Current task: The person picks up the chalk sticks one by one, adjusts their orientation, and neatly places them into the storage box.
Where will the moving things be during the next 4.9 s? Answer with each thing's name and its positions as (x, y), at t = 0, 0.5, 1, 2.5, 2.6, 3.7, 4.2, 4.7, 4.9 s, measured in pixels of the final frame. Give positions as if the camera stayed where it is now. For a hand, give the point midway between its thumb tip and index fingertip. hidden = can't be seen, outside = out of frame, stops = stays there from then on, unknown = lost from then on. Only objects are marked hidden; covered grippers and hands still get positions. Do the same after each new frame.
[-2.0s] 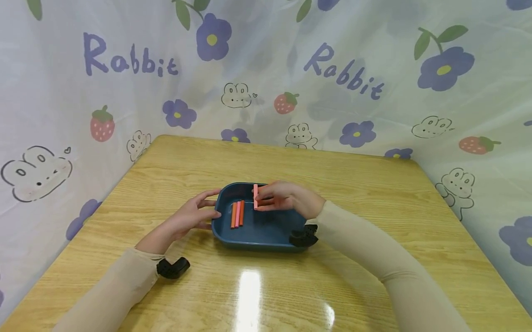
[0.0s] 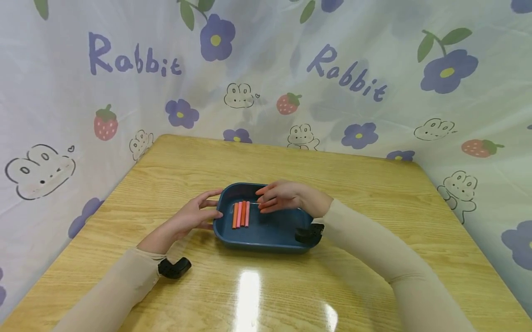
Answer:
yellow chalk stick: (330, 225) (330, 225) (330, 225) (330, 225) (330, 225) (331, 220) (330, 208) (322, 199) (317, 195)
right hand: (249, 197) (267, 198) (290, 196) (325, 217) (323, 218) (322, 214) (323, 203) (315, 192) (311, 188)

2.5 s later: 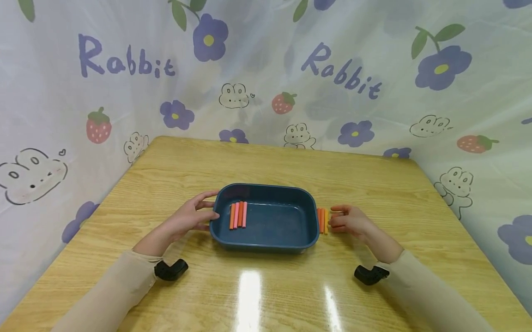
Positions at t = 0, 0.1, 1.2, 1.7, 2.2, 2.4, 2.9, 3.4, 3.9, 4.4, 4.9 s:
yellow chalk stick: (326, 221) (326, 221) (328, 219) (326, 207) (318, 197) (313, 194) (297, 190) (283, 190) (271, 189) (258, 196) (251, 204)
right hand: (322, 216) (320, 217) (319, 213) (320, 202) (312, 191) (307, 188) (291, 185) (276, 185) (263, 186) (248, 195) (242, 203)

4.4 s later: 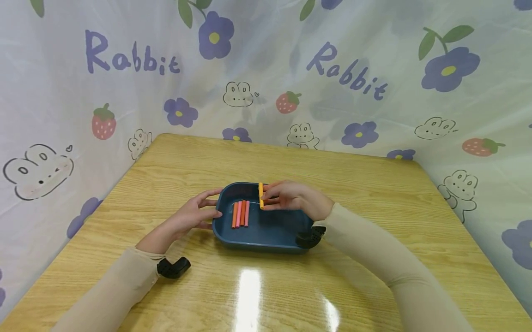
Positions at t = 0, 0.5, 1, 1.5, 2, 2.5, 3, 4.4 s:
yellow chalk stick: (261, 196) (254, 204) (253, 211) stops
right hand: (252, 194) (245, 202) (242, 212) (242, 208) (249, 196) (272, 194) (298, 198) (315, 220)

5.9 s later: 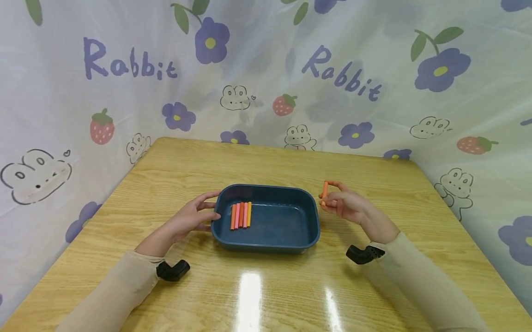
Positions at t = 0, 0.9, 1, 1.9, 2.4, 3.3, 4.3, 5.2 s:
orange chalk stick: (325, 194) (293, 188) (289, 189) (262, 197) (257, 208) (253, 214) stops
right hand: (318, 189) (285, 182) (281, 182) (252, 198) (247, 212) (246, 207) (280, 194) (315, 205)

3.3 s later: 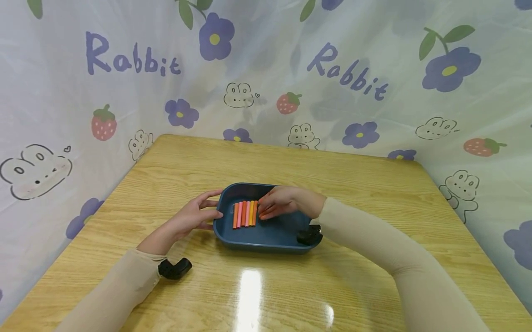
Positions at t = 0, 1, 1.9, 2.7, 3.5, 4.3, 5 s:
red-orange chalk stick: hidden hidden hidden (323, 218) (326, 211) (322, 193) (296, 189)
right hand: (249, 207) (283, 194) (319, 205) (312, 217) (319, 205) (315, 187) (288, 183)

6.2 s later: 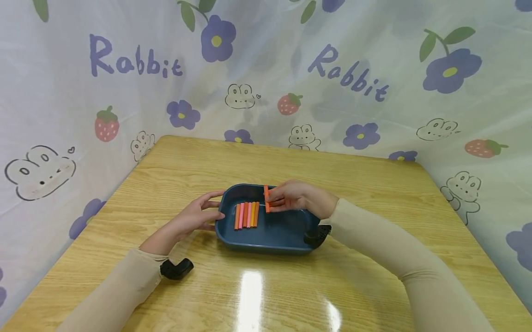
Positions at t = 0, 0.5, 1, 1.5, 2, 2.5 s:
red-orange chalk stick: (267, 199) (262, 209) (259, 215) stops
right hand: (257, 199) (252, 210) (251, 217) (253, 209) (263, 195) unknown

